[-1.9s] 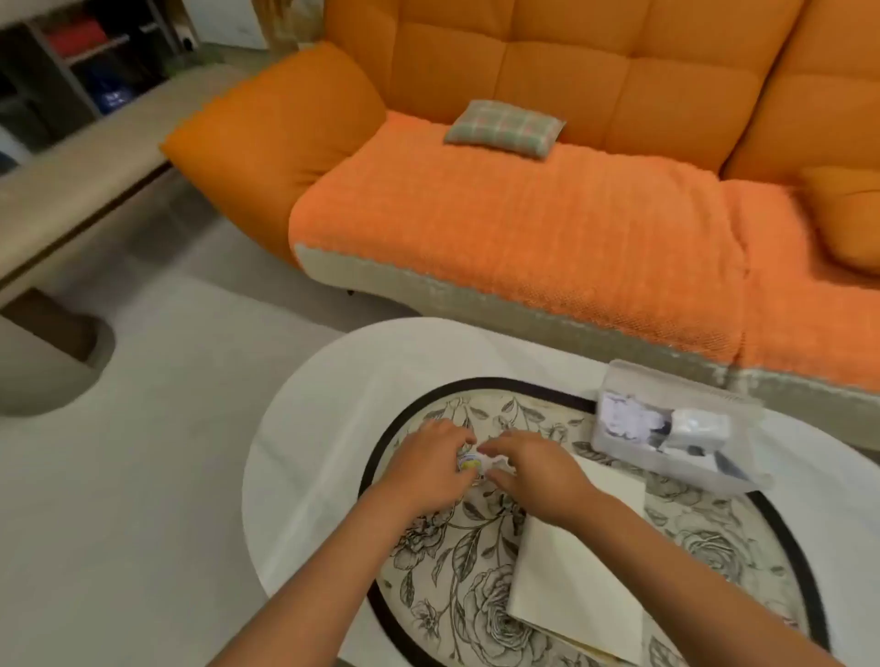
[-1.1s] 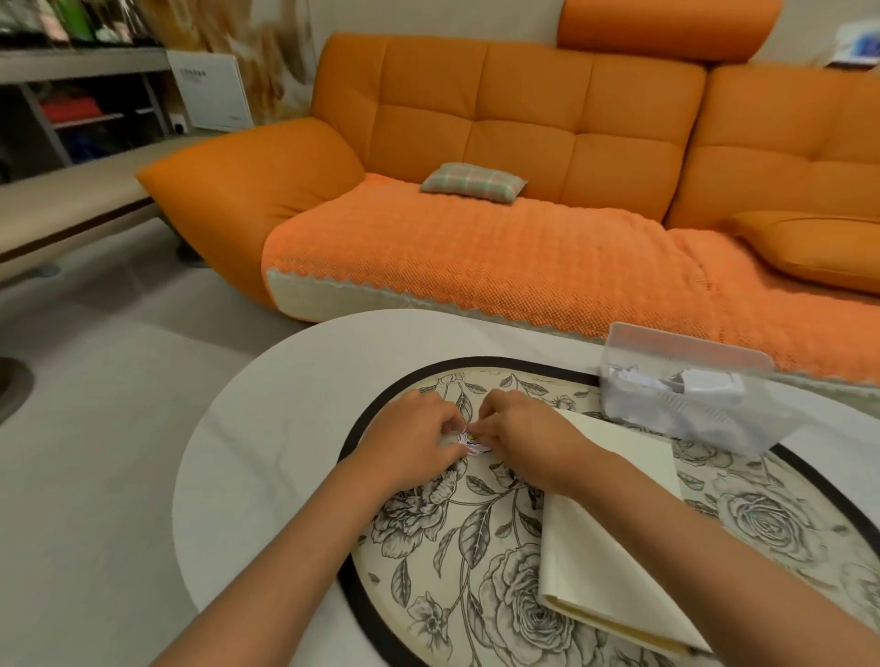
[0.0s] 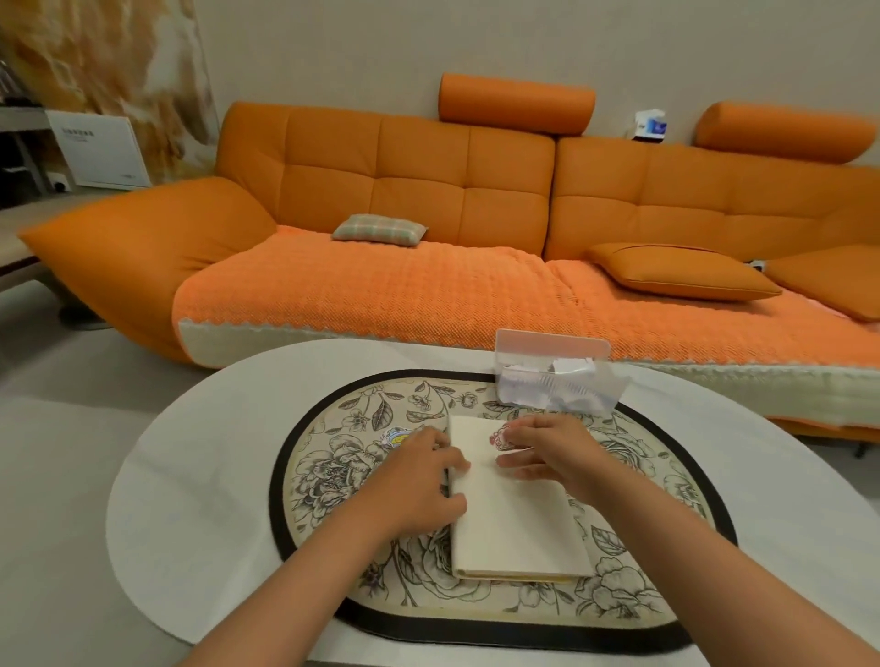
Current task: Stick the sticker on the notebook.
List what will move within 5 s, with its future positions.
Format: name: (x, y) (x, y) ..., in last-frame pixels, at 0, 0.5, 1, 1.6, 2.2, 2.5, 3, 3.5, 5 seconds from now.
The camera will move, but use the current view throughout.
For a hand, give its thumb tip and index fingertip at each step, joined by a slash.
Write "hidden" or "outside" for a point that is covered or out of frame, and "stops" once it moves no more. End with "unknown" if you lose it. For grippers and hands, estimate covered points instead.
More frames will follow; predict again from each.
left hand: (463, 489)/(470, 461) (489, 462)/(482, 417) (497, 435)/(500, 411) (509, 430)/(512, 438) (498, 425)/(502, 433) (498, 427)/(499, 436) (497, 427)/(498, 440) (502, 430)/(503, 441) (506, 422)/(507, 430)
right hand: (504, 437)/(501, 436) (522, 437)/(518, 434) (513, 423)/(505, 430) (516, 429)/(517, 434) (507, 430)/(505, 435) (503, 427)/(504, 439) (508, 427)/(505, 439) (511, 430)/(510, 446) (517, 421)/(512, 442)

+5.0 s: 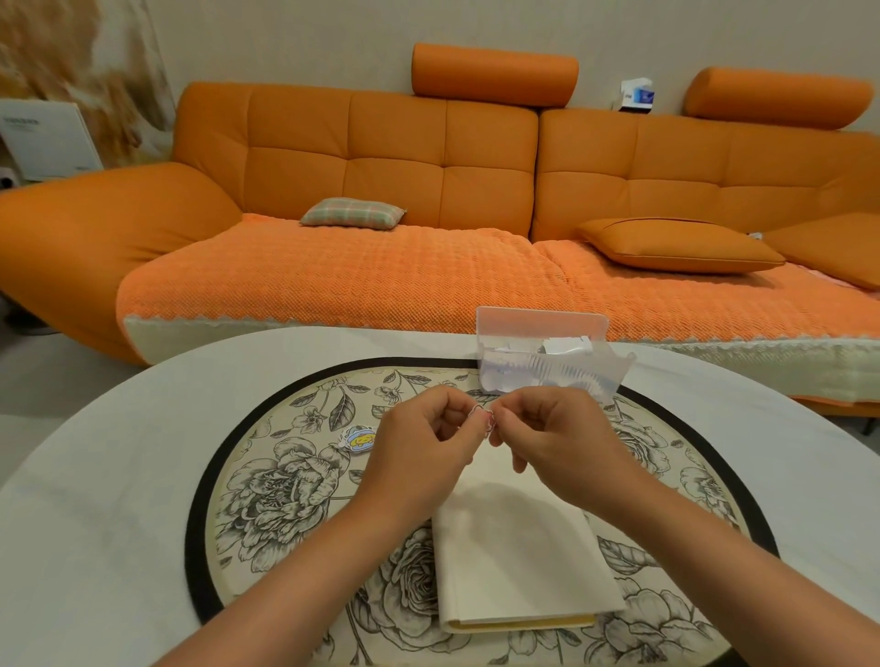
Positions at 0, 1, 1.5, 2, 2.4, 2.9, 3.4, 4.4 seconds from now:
small red and white sticker: (488, 418) (485, 411) (476, 403) (469, 399) (427, 381) (433, 391) (443, 385) (457, 422)
left hand: (484, 412)/(485, 422) (480, 412)/(480, 428) (469, 403)/(475, 410) (465, 395)/(461, 409) (418, 384)/(422, 395) (420, 393)/(424, 412) (433, 372)/(441, 391) (455, 436)/(450, 398)
right hand: (498, 410)/(491, 437) (488, 409)/(481, 422) (481, 398)/(472, 413) (475, 390)/(468, 410) (499, 313)/(500, 321) (433, 411)/(442, 389) (448, 381)/(453, 392) (455, 417)/(468, 431)

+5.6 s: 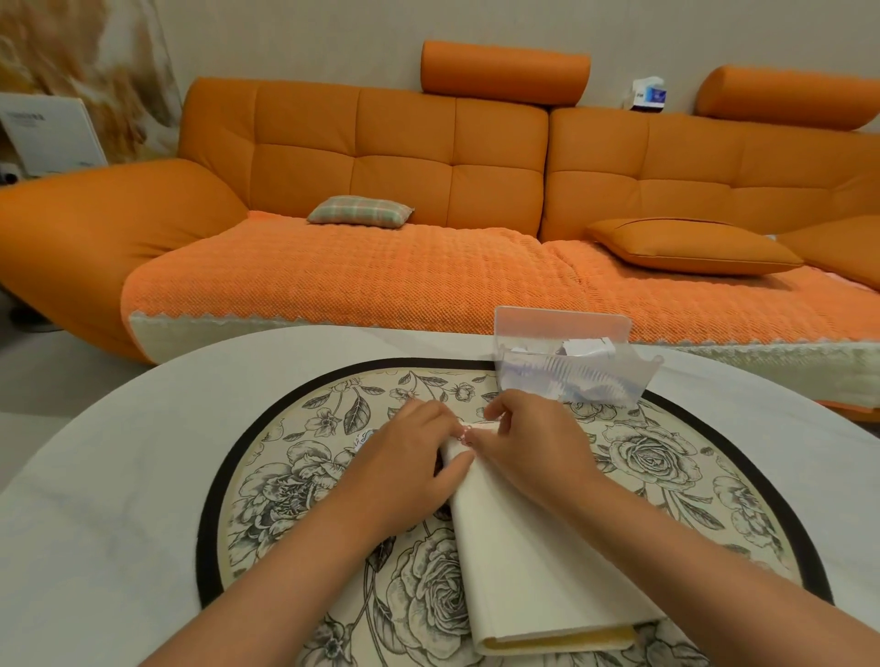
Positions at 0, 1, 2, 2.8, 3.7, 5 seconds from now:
blue and yellow cartoon sticker: (363, 440) (363, 440) (363, 440) (373, 436) (499, 428) (507, 412)
left hand: (470, 446)/(468, 426) (476, 451)/(473, 426) (375, 443)/(373, 403) (375, 441)/(376, 421) (498, 420)/(503, 414) (506, 407)/(511, 416)
right hand: (464, 426)/(487, 415) (496, 470)/(469, 436) (387, 432)/(382, 406) (380, 419)/(380, 428) (510, 423)/(508, 431) (516, 408)/(516, 420)

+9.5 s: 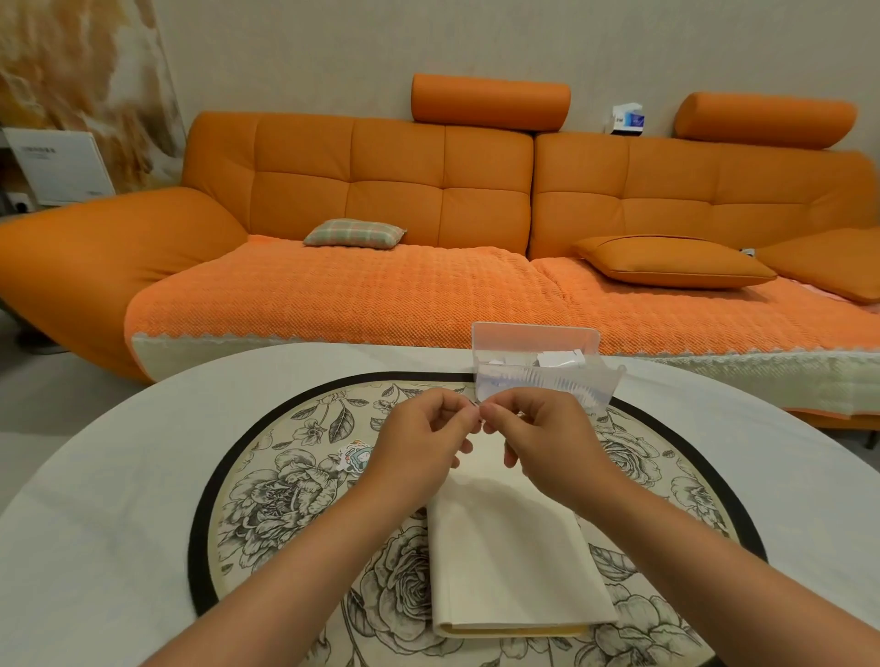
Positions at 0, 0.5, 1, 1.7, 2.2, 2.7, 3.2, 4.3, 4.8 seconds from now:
blue and yellow cartoon sticker: (478, 408) (468, 412) (439, 397) (451, 409) (462, 391) (461, 400) (485, 416) (471, 442) (477, 445)
left hand: (473, 409)/(478, 418) (464, 408)/(466, 419) (430, 393)/(435, 416) (440, 417)/(445, 436) (440, 388)/(449, 404) (447, 402)/(446, 418) (452, 429)/(449, 397) (468, 453)/(476, 438) (476, 466)/(477, 424)
right hand: (486, 404)/(479, 422) (477, 408)/(476, 427) (521, 341)/(516, 348) (453, 433)/(463, 416) (472, 394)/(473, 403) (473, 391)/(477, 401) (496, 415)/(498, 428) (473, 437)/(491, 446) (489, 464)/(485, 458)

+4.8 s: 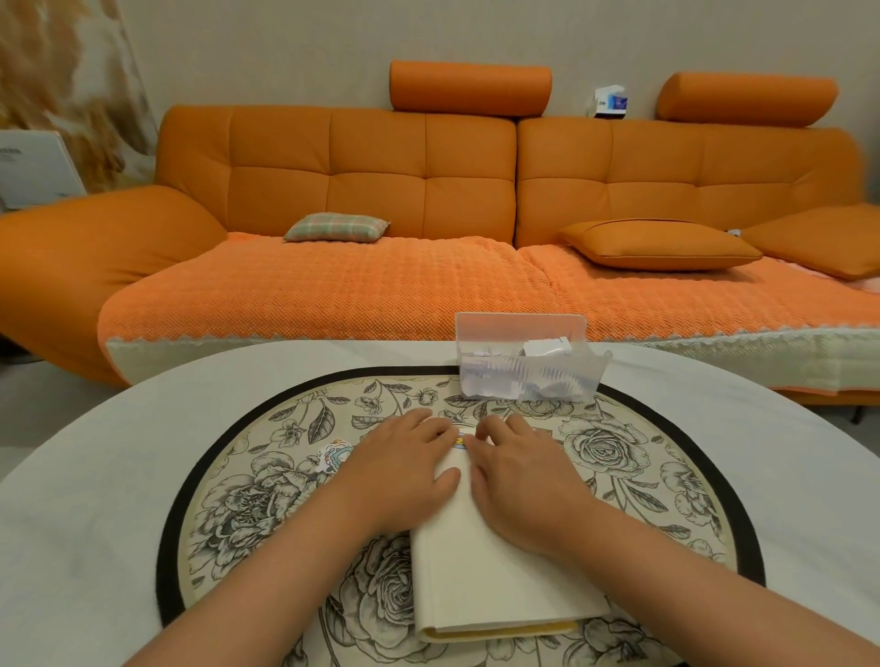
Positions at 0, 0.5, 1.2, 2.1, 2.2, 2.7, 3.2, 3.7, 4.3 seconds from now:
dark patterned white-edged sticker: (334, 458) (334, 458) hidden (345, 453) (351, 452) (408, 424) (476, 426) (484, 444) (487, 448)
left hand: (460, 461)/(461, 418) (465, 471)/(471, 442) (415, 431)/(406, 382) (337, 455)/(336, 429) (337, 454)/(340, 423) (397, 417)/(399, 407) (477, 436)/(472, 433) (487, 438)/(489, 444) (487, 436)/(493, 448)
right hand: (473, 459)/(470, 452) (474, 462)/(468, 439) (461, 448)/(450, 418) (339, 455)/(347, 444) (344, 452)/(349, 435) (404, 419)/(404, 420) (491, 428)/(488, 434) (498, 436)/(498, 448) (498, 433)/(496, 443)

